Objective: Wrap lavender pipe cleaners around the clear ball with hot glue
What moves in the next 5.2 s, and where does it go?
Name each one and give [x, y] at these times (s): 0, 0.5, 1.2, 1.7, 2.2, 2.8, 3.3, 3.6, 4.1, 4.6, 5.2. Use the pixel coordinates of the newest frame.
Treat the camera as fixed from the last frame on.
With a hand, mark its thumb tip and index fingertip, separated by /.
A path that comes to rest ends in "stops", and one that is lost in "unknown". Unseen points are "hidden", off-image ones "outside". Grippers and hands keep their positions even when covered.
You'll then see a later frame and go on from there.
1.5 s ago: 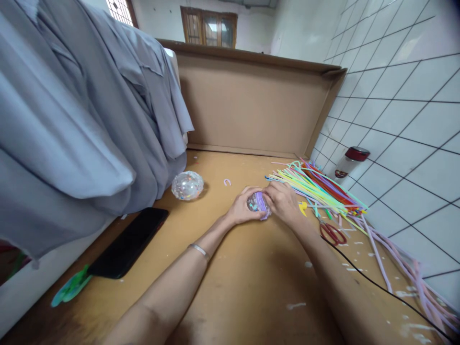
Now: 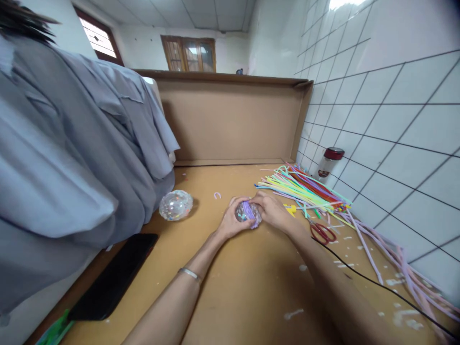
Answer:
lavender pipe cleaner: hidden hidden hidden hidden hidden hidden hidden hidden [268, 160] [279, 188] [273, 292]
right hand: [257, 208]/[246, 207] [251, 211]/[248, 205] [254, 202]/[250, 203] [253, 204]/[247, 204] [252, 206]/[247, 206] [306, 184]/[305, 182] [317, 188]/[316, 187] unknown

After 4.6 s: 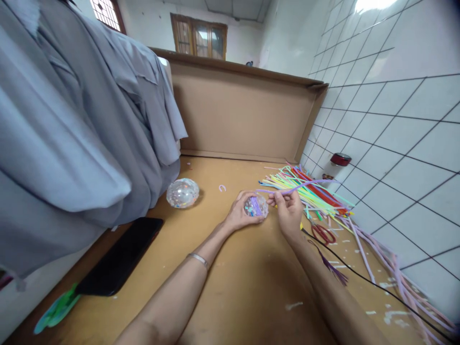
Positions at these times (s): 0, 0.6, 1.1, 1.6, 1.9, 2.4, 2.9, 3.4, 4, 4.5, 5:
yellow hot glue gun: [301, 223] [301, 223] [289, 206] [291, 200] [288, 201] [285, 201] stops
lavender pipe cleaner: [302, 187] [279, 284] [228, 288] stops
right hand: [277, 194]/[276, 197] [274, 235]/[265, 229] [286, 211]/[296, 211] [287, 206]/[295, 204] [287, 208]/[293, 210] stops

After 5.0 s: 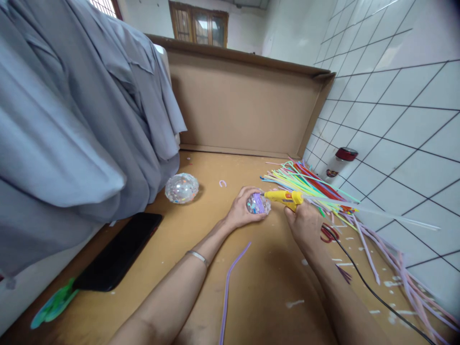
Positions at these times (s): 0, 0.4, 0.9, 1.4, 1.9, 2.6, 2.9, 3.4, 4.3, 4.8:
yellow hot glue gun: [287, 196] [287, 196] [287, 197] [287, 197] [287, 197] [291, 196] [296, 196] [299, 200] [300, 209] [300, 209]
lavender pipe cleaner: [226, 286] [226, 286] [226, 286] [226, 286] [226, 286] [226, 286] [226, 286] [226, 286] [226, 306] [280, 276]
right hand: [289, 207]/[293, 208] [289, 207]/[293, 208] [290, 207]/[292, 208] [290, 207]/[292, 208] [290, 208]/[292, 207] [290, 204]/[293, 207] [292, 202]/[295, 205] [295, 205]/[303, 204] [241, 256]/[239, 259] [271, 220]/[266, 220]

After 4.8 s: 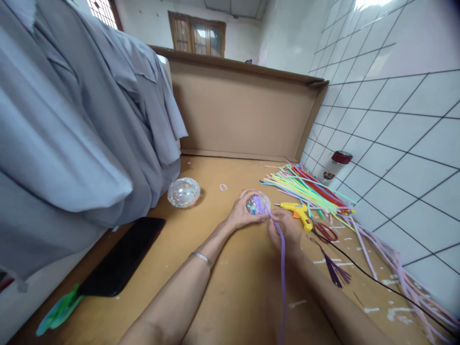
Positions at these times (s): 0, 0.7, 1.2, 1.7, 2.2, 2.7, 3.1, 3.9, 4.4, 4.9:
lavender pipe cleaner: [283, 273] [270, 262] [269, 261] [269, 261] [274, 262] [274, 262] [274, 263] [275, 263] [270, 264] [273, 266]
right hand: [272, 221]/[268, 221] [270, 210]/[265, 211] [268, 209]/[263, 211] [267, 209]/[264, 210] [268, 209]/[265, 210] [267, 209]/[263, 209] [267, 209]/[262, 209] [267, 208]/[262, 208] [265, 212]/[262, 206] [266, 213]/[259, 210]

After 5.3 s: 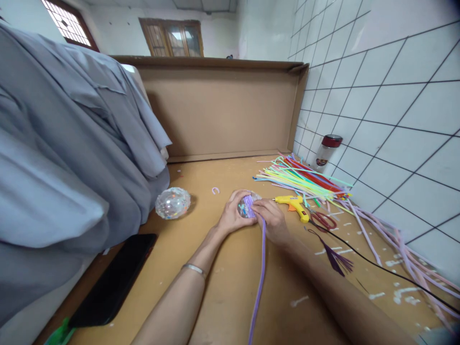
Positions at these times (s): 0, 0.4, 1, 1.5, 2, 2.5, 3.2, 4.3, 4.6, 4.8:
lavender pipe cleaner: [263, 268] [259, 268] [254, 266] [258, 266] [275, 266] stops
left hand: [254, 218]/[251, 196] [254, 218]/[250, 196] [255, 220]/[252, 197] [255, 222]/[255, 198] [259, 222]/[255, 198] stops
right hand: [257, 213]/[248, 209] [256, 216]/[247, 208] [256, 215]/[254, 196] [255, 212]/[254, 200] [260, 210]/[253, 204] [260, 209]/[252, 202] stops

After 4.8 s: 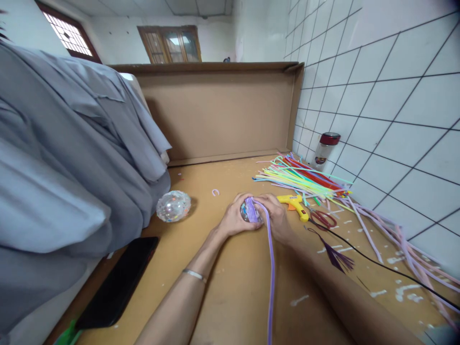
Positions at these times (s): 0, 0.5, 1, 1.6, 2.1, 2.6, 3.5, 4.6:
yellow hot glue gun: [295, 203] [295, 203] [295, 203] [295, 203] [295, 203] [295, 203] [286, 200] [279, 187]
lavender pipe cleaner: [272, 265] [283, 264] [258, 265] [249, 266] [263, 264] [265, 265] [248, 267] [250, 257]
left hand: [259, 224]/[254, 198] [259, 226]/[255, 199] [258, 225]/[256, 199] [258, 224]/[256, 199] [259, 224]/[256, 195] [262, 226]/[258, 198] [260, 223]/[253, 197] [256, 216]/[246, 193]
right hand: [257, 206]/[249, 201] [259, 206]/[249, 202] [258, 208]/[250, 203] [260, 210]/[252, 203] [260, 207]/[253, 202] [260, 207]/[252, 201] [282, 200]/[292, 197] [280, 195]/[288, 186]

